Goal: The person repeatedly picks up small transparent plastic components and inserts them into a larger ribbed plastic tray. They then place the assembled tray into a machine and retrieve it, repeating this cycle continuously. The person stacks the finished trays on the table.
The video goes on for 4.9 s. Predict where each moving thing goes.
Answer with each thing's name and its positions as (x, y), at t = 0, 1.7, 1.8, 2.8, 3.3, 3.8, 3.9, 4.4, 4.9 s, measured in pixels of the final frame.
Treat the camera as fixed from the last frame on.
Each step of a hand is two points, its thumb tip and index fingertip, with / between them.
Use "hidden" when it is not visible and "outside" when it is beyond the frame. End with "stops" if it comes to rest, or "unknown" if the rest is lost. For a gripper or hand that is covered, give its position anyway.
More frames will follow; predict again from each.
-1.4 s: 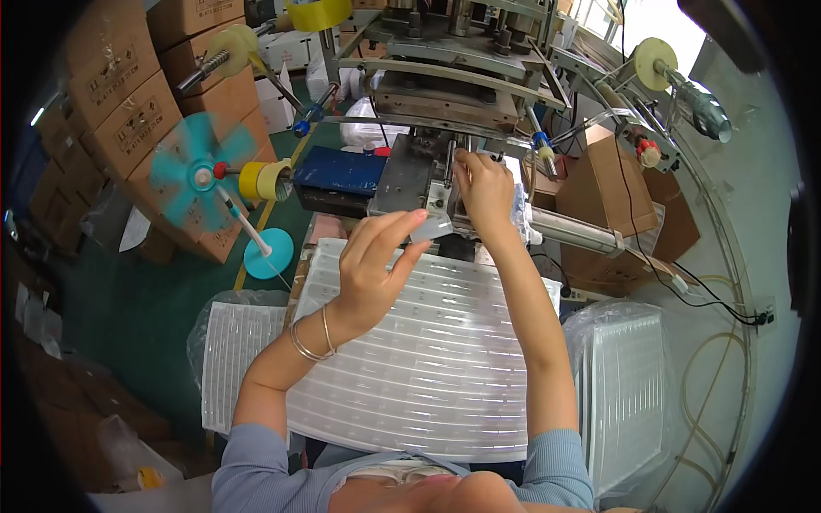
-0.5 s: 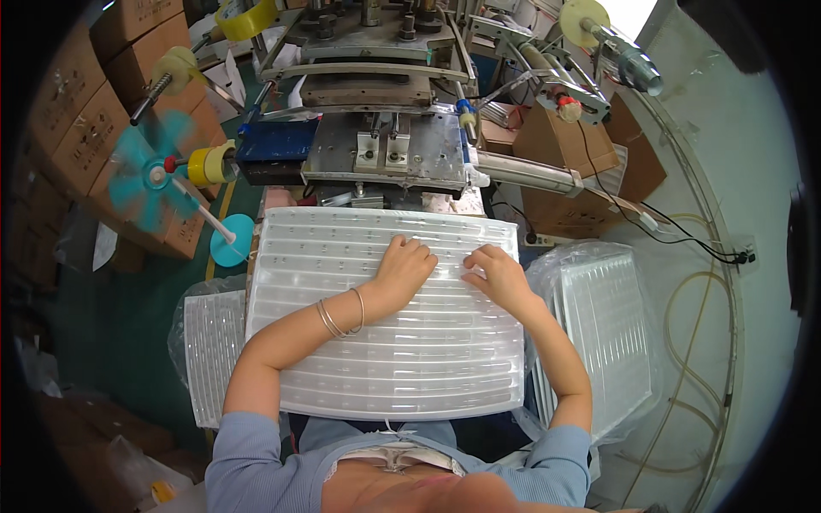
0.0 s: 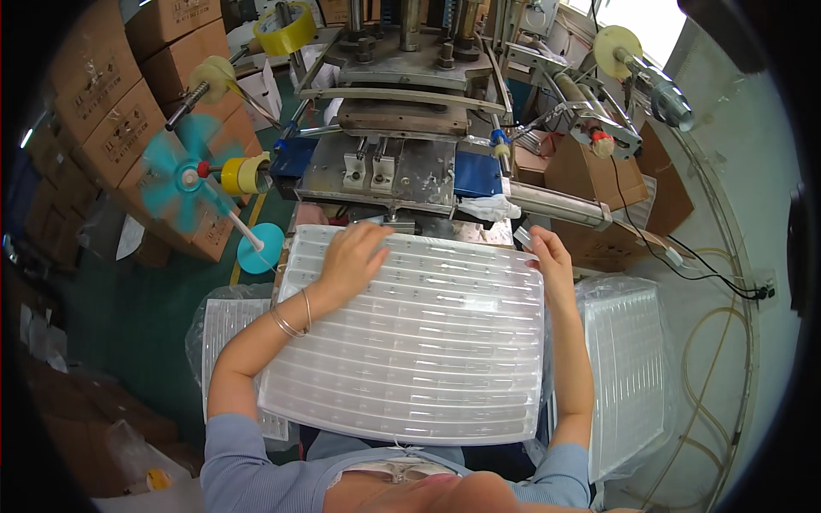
small clear plastic tube: (382, 149) (461, 285) (460, 287) hidden hidden hidden hidden hidden hidden
small clear plastic tube: (523, 237) (425, 150) (425, 150) (424, 140) (410, 241) (431, 290) (456, 289) (496, 287) hidden
small clear plastic tube: hidden (503, 300) (506, 299) (446, 158) (426, 139) (434, 149) stops
small clear plastic tube: hidden hidden hidden hidden hidden hidden hidden (522, 298) (560, 239)
left hand: (387, 252)/(391, 232) (457, 295)/(464, 283) (452, 290)/(458, 278) (424, 153)/(418, 133) (398, 257)/(385, 231) (418, 287)/(435, 250) (441, 291)/(452, 255) (490, 306)/(497, 297) (397, 217)/(396, 193)
right hand: (535, 240)/(528, 230) (505, 304)/(503, 297) (506, 304)/(504, 297) (461, 176)/(463, 162) (426, 147)/(433, 140) (501, 209)/(514, 190) (542, 235)/(545, 226) (534, 310)/(515, 296) (563, 249)/(562, 238)

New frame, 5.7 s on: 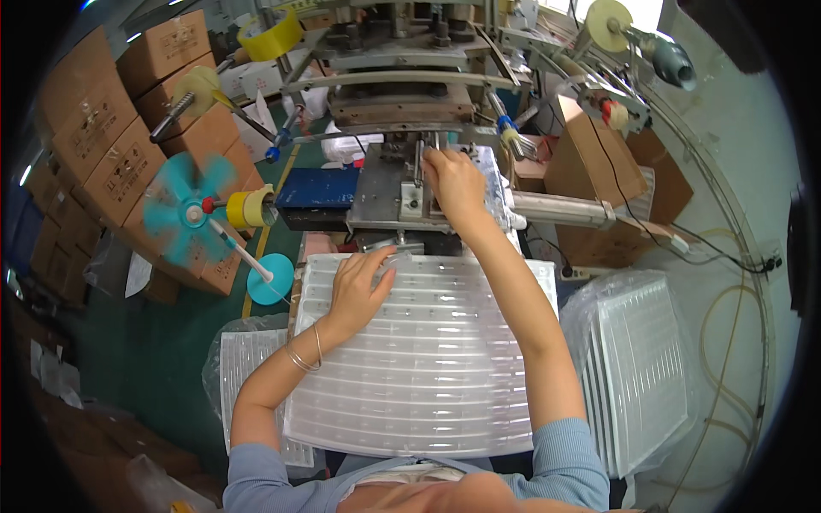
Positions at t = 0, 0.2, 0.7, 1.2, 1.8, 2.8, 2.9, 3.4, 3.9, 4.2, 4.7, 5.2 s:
small clear plastic tube: (389, 256) (438, 287) (524, 289) hidden hidden hidden hidden hidden hidden hidden hidden hidden
small clear plastic tube: (430, 159) (433, 165) (433, 165) (433, 165) (433, 165) (379, 321) (377, 319) (293, 315) hidden hidden hidden hidden
small clear plastic tube: hidden hidden hidden (314, 311) (421, 251) (376, 176) (376, 176) (376, 176) (376, 176) (376, 176) (376, 176) (401, 157)
small clear plastic tube: hidden hidden hidden hidden hidden hidden hidden (310, 319) (361, 268) (455, 242) (461, 193) (451, 157)
left hand: (393, 273)/(393, 251) (434, 302)/(440, 281) (519, 313)/(525, 299) (300, 274)/(300, 263) (412, 187)/(409, 168) (366, 337)/(372, 319) (364, 335)/(371, 319) (293, 319)/(286, 301) (318, 328)/(312, 316) (306, 326)/(306, 312) (432, 189)/(423, 161) (441, 187)/(440, 162)
right hand: (424, 166)/(428, 160) (444, 182)/(454, 157) (557, 240)/(556, 237) (348, 319)/(329, 310) (449, 245)/(446, 229) (436, 163)/(445, 146) (442, 173)/(456, 148) (331, 327)/(314, 316) (374, 278)/(373, 258) (460, 252)/(456, 234) (475, 204)/(476, 190) (465, 163)/(471, 152)

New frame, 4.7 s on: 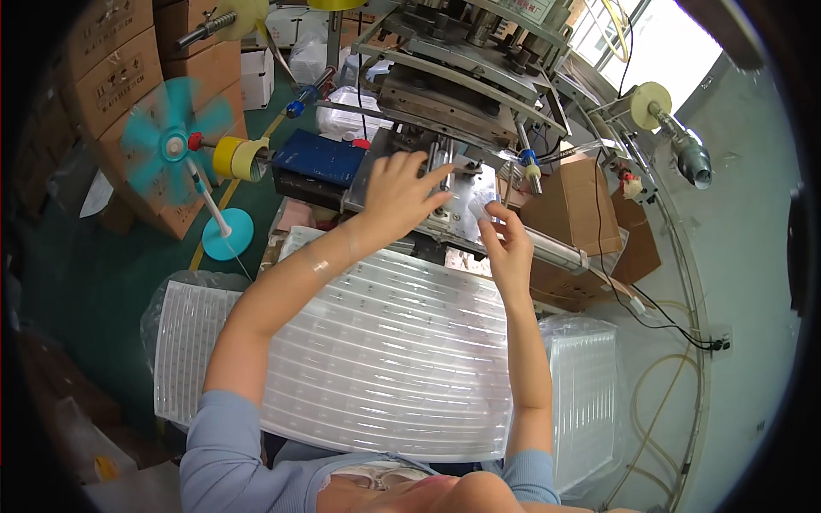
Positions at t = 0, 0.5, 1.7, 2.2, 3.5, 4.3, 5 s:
small clear plastic tube: (440, 154) (446, 160) (285, 286) (274, 300) (256, 307) hidden hidden
small clear plastic tube: (481, 210) (483, 174) (446, 175) (446, 175) (446, 175) (446, 175) (393, 199)
small clear plastic tube: hidden hidden hidden hidden hidden (375, 294) (451, 178)
silver foil take-up roll: (689, 154) (689, 154) (677, 169) (655, 152) (678, 139) stops
left hand: (449, 196)/(448, 167) (453, 196)/(460, 172) (279, 292)/(283, 261) (269, 298)/(271, 273) (273, 309)/(275, 286) (322, 279)/(335, 259) (392, 223)/(395, 202)
right hand: (481, 223)/(485, 210) (484, 182)/(492, 173) (665, 177)/(692, 174) (646, 155)/(664, 163) (711, 176)/(691, 176) (374, 296)/(383, 284) (452, 178)/(454, 171)

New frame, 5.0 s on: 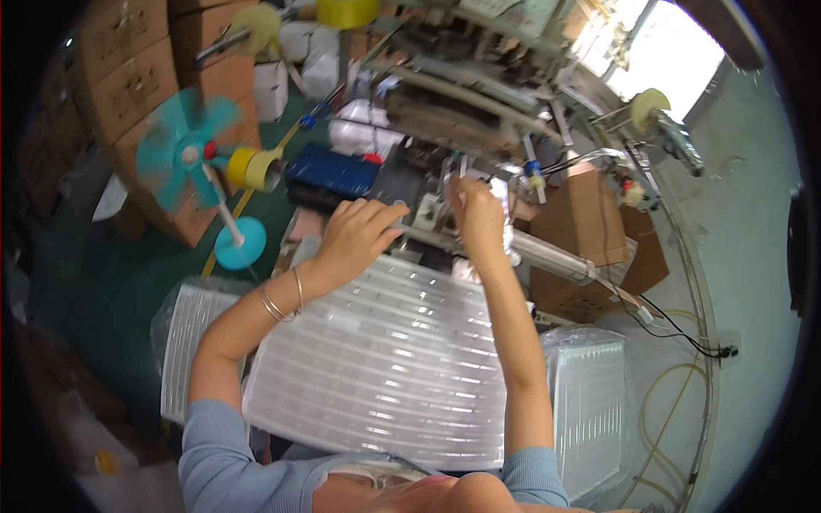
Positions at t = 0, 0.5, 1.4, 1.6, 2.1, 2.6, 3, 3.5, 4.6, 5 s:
small clear plastic tube: (399, 210) (363, 315) (331, 311) hidden hidden hidden hidden hidden hidden hidden
small clear plastic tube: (455, 190) (460, 185) (457, 194) (457, 194) (457, 194) (430, 196) (366, 299) (357, 319) hidden hidden
small clear plastic tube: hidden hidden (365, 325) (408, 296) (472, 270) (460, 190) (459, 186) (459, 186) (440, 168) (390, 255)
small clear plastic tube: hidden hidden hidden hidden hidden hidden hidden (403, 334) (507, 217) (471, 181)
left hand: (399, 234)/(402, 213) (349, 319)/(365, 310) (327, 315)/(338, 302) (332, 302)/(342, 287) (368, 253)/(373, 234) (423, 213)/(428, 198) (358, 308)/(371, 291) (348, 326)/(356, 322) (435, 188)/(436, 174) (384, 274)/(398, 251)
right hand: (458, 190)/(460, 183) (461, 185)/(465, 178) (372, 329)/(375, 318) (397, 302)/(407, 293) (479, 281)/(478, 265) (458, 194)/(466, 184) (460, 209)/(477, 190) (396, 338)/(400, 327) (470, 225)/(480, 213) (453, 185)/(459, 176)

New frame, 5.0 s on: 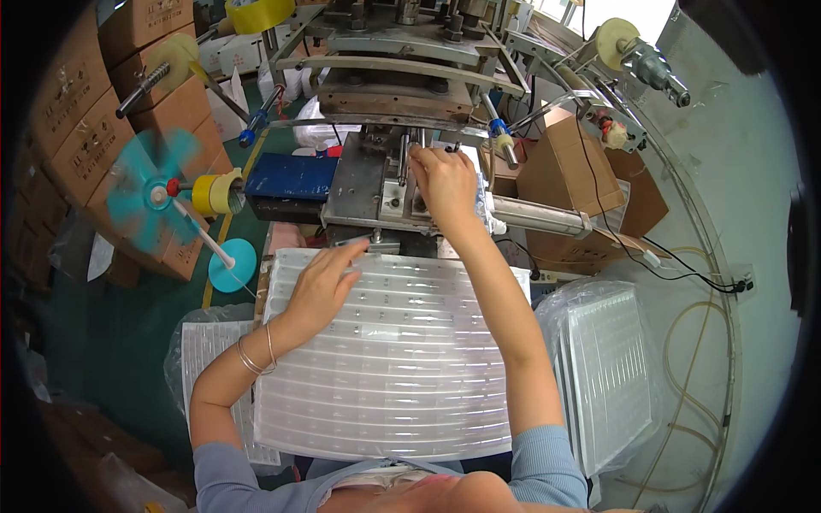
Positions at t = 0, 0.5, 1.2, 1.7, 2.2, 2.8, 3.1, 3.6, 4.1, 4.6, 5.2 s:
small clear plastic tube: (358, 254) (370, 327) (383, 332) (383, 332) hidden hidden hidden hidden hidden hidden hidden
small clear plastic tube: (417, 158) (413, 179) (413, 179) (413, 179) (393, 259) (397, 329) (404, 334) (404, 334) hidden hidden hidden
small clear plastic tube: hidden (412, 329) (465, 260) (480, 223) (418, 160) (420, 168) (420, 168) (420, 168) (407, 158) (396, 265) (427, 325)
small clear plastic tube: hidden hidden hidden hidden hidden (430, 330) (451, 283) (462, 255) (454, 194) (418, 155) (414, 167)
left hand: (358, 274)/(366, 247) (359, 333)/(372, 325) (345, 301)/(354, 287) (388, 185)/(381, 165) (386, 277)/(394, 251) (387, 336)/(396, 326) (375, 298)/(379, 282) (352, 274)/(356, 250) (414, 176)/(406, 163) (390, 278)/(401, 252) (413, 337)/(424, 329)
right hand: (413, 162)/(418, 152) (417, 318)/(416, 306) (457, 269)/(466, 263) (484, 237)/(483, 218) (410, 163)/(414, 152) (434, 332)/(437, 323) (449, 294)/(461, 282) (473, 266)/(468, 254) (450, 207)/(455, 191) (412, 165)/(422, 151) (454, 338)/(454, 329)

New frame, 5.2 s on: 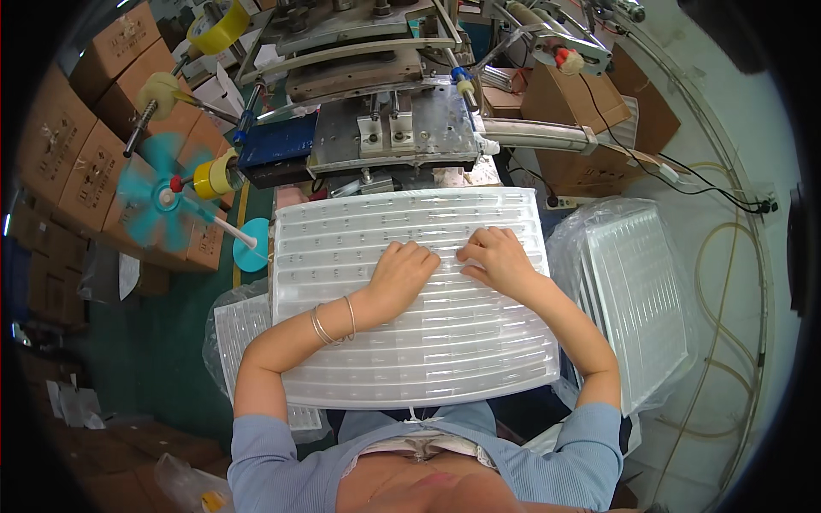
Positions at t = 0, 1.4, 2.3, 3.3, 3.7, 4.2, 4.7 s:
small clear plastic tube: (394, 105) (376, 130) (461, 256) hidden hidden hidden hidden
small clear plastic tube: (463, 258) (399, 100) (396, 104) (396, 104) (372, 142) (418, 240) (474, 255)
small clear plastic tube: hidden hidden (484, 254) (478, 156) (400, 98) stops
left hand: (423, 274)/(432, 264) (378, 138)/(375, 127) (452, 270)/(458, 261) (374, 123)/(362, 106) (373, 155)/(374, 139) (404, 253)/(416, 232) (465, 268)/(477, 258)
right hand: (465, 271)/(464, 261) (398, 109)/(398, 94) (485, 264)/(483, 252) (478, 174)/(476, 154) (400, 114)/(403, 98) (411, 117)/(419, 92) (513, 261)/(493, 254)

